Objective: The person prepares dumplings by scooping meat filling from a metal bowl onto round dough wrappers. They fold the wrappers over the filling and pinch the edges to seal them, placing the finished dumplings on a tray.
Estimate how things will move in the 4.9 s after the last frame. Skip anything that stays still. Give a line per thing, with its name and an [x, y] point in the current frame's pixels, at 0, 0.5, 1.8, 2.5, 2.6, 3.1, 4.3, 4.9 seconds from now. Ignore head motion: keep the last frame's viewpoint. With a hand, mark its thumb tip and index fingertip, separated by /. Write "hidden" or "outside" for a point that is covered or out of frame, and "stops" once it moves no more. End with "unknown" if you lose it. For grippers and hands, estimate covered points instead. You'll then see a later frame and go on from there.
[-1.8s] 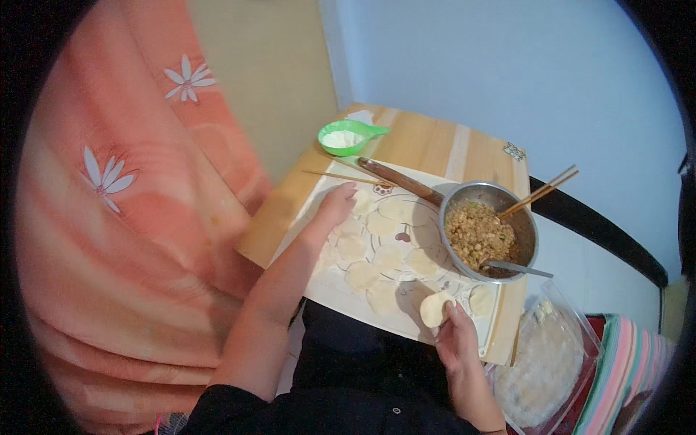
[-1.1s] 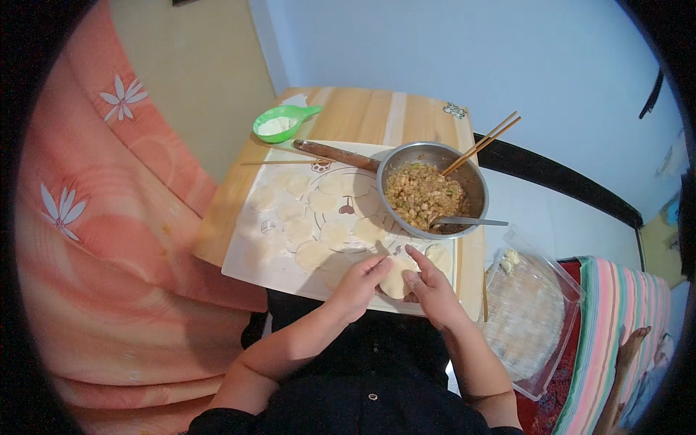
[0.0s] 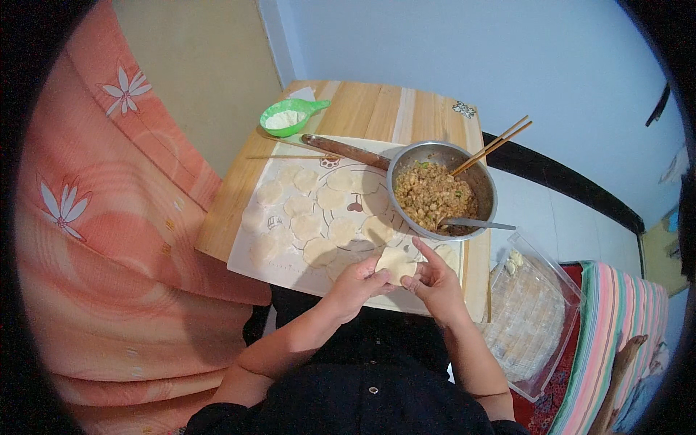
round dough dumpling wrapper: [396, 265] [376, 261] [371, 262] [367, 259] [367, 259] [388, 239] [385, 247] [378, 252]
flat metal filling spatula: [477, 223] [477, 223] [450, 208] [451, 222] [451, 222] [471, 204] [450, 208] [446, 219]
left hand: [388, 269]/[397, 262] [363, 250]/[379, 245] [361, 254]/[374, 248] [359, 250]/[372, 244] [358, 249]/[371, 243] [372, 225]/[395, 222] [369, 227]/[396, 231] [361, 233]/[388, 234]
right hand: [402, 280]/[414, 240] [493, 251]/[502, 231] [479, 217]/[473, 214] [486, 218]/[471, 220] [487, 218]/[473, 220] [513, 209]/[498, 208] [485, 220]/[478, 217] [474, 217]/[466, 220]

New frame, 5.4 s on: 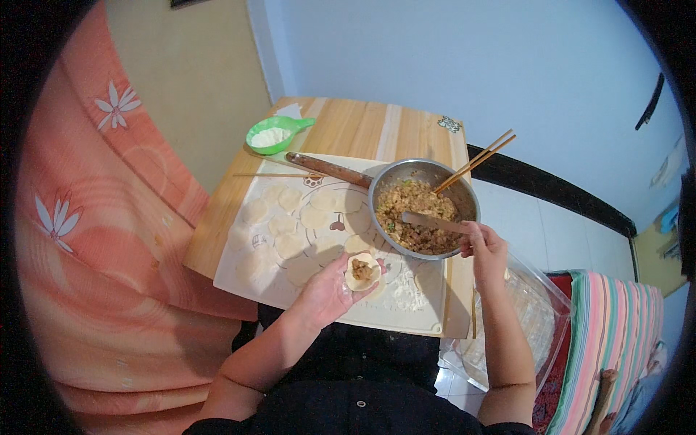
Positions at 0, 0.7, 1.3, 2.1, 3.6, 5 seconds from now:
round dough dumpling wrapper: [362, 272] [357, 266] [374, 258] [368, 287] [367, 288] [376, 305]
flat metal filling spatula: [435, 223] [419, 229] [423, 248] [411, 278] [445, 242] [446, 216]
left hand: [345, 254]/[371, 255] [341, 249]/[365, 249] [359, 237]/[383, 240] [350, 253]/[386, 261] [350, 265]/[378, 268] [363, 296]/[389, 284]
right hand: [471, 225]/[463, 224] [454, 226]/[445, 228] [470, 258]/[458, 255] [468, 283]/[462, 278] [476, 250]/[472, 239] [389, 311]/[392, 304]

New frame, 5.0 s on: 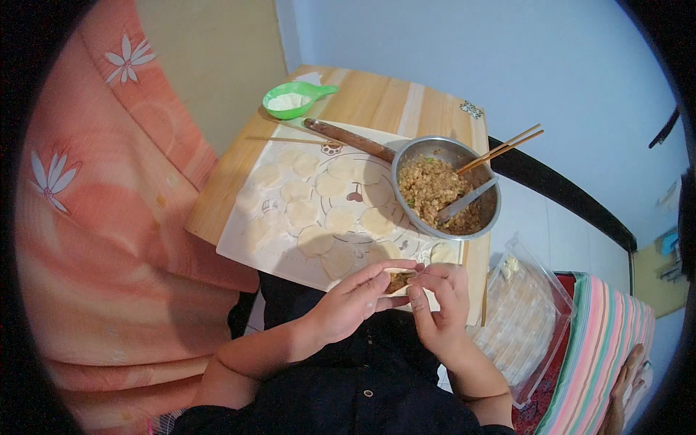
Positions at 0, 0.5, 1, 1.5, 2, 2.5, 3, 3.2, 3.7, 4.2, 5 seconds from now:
round dough dumpling wrapper: [398, 282] [392, 285] [385, 286] [381, 288] [382, 290] [384, 294] [384, 295] [387, 297] stops
left hand: [386, 271]/[412, 261] [400, 306]/[405, 258] [390, 302]/[394, 257] [385, 304]/[390, 268] [384, 306]/[392, 272] [384, 309]/[390, 277] [385, 312]/[393, 281] [387, 314]/[397, 282] [389, 313]/[397, 279] [387, 310]/[394, 274] [389, 312]/[390, 286]
right hand: [411, 289]/[416, 282] [407, 290]/[410, 282] [400, 304]/[407, 282] [408, 298]/[417, 280] [407, 303]/[411, 293] [409, 307]/[413, 294] [410, 305]/[418, 286] [409, 306]/[411, 287] [411, 301]/[412, 286] stops

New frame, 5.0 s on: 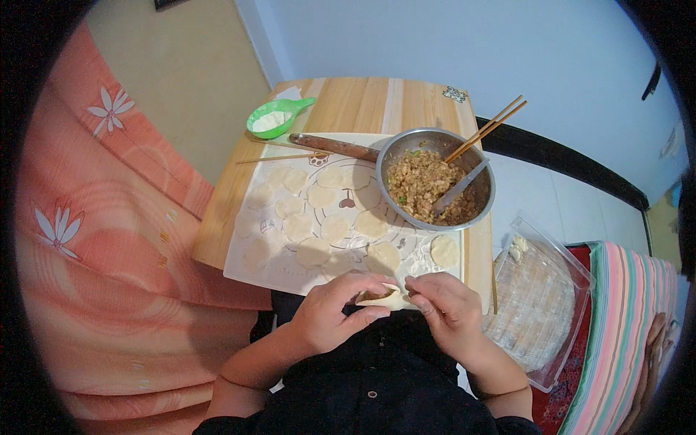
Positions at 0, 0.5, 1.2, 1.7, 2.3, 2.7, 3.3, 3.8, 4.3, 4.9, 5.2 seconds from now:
round dough dumpling wrapper: [383, 297] [391, 297] [395, 300] [392, 299] [395, 284] [395, 287] [395, 289] [396, 292] [402, 295] stops
left hand: [384, 314]/[381, 288] [389, 316]/[390, 294] [391, 316]/[394, 295] [393, 313]/[398, 276] [401, 302]/[406, 277] [401, 303]/[410, 281] [398, 303]/[407, 280] [398, 304]/[404, 278] [402, 302]/[412, 286] [400, 302]/[410, 275] [400, 305]/[411, 283]
right hand: [409, 302]/[409, 288] [407, 303]/[409, 287] [408, 313]/[411, 290] [415, 306]/[415, 294] [416, 300]/[423, 279] [414, 300]/[411, 289] [413, 307]/[413, 287] [412, 306]/[402, 290] [419, 301]/[416, 285] [414, 306]/[405, 291] [414, 303]/[408, 285]

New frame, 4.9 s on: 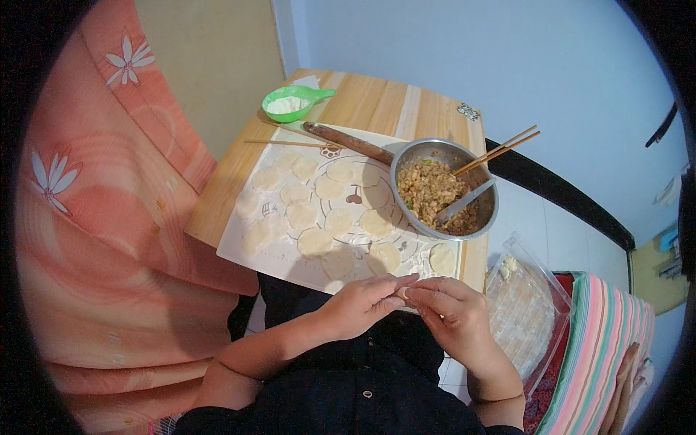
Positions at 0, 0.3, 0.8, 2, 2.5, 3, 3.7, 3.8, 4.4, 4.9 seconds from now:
round dough dumpling wrapper: [403, 294] [404, 296] [399, 289] [393, 269] [383, 268] [392, 276] [391, 273] [391, 273] [395, 269] [396, 270]
left hand: [401, 302]/[413, 277] [402, 304]/[414, 285] [399, 298]/[407, 284] [387, 257]/[398, 250] [376, 255]/[389, 250] [390, 267]/[397, 257] [389, 263]/[397, 260] [389, 261]/[397, 260] [393, 267]/[399, 254] [393, 269]/[399, 255]
right hand: [418, 306]/[413, 291] [418, 304]/[416, 285] [413, 290]/[415, 264] [413, 260]/[413, 242] [413, 285]/[412, 265] [405, 263]/[407, 257] [402, 263]/[402, 254] [402, 262]/[402, 253] [404, 262]/[402, 242] [406, 267]/[405, 251]

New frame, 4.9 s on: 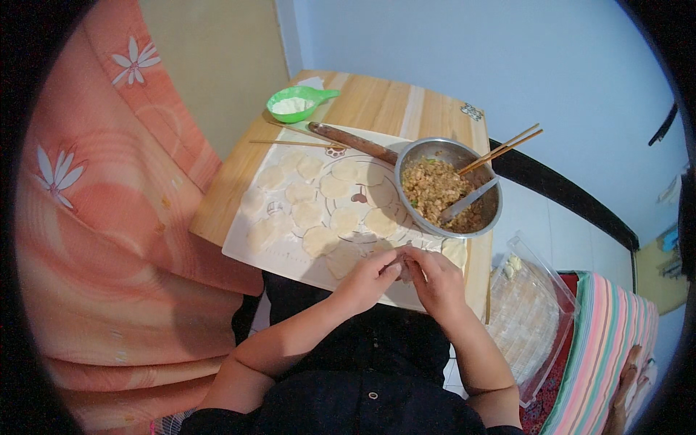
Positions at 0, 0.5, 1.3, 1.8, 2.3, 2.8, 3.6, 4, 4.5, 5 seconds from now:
round dough dumpling wrapper: [401, 268] [403, 263] [406, 263] [402, 266] [400, 268] [415, 271] [510, 280] [503, 273] [505, 276] [505, 280]
left hand: [398, 267]/[404, 253] [399, 265]/[406, 247] [404, 270]/[411, 249] [402, 272]/[408, 253] [404, 272]/[412, 258] [406, 259]/[404, 243] [367, 255]/[372, 238] [371, 261]/[375, 244] [414, 274]/[426, 252] [449, 265]/[460, 253]
right hand: [411, 265]/[410, 249] [414, 266]/[411, 253] [413, 264]/[417, 248] [414, 266]/[419, 247] [413, 273]/[420, 254] [418, 289]/[418, 261] [503, 281]/[502, 274] [497, 284]/[496, 270] [500, 288]/[502, 270] [514, 313]/[517, 302]

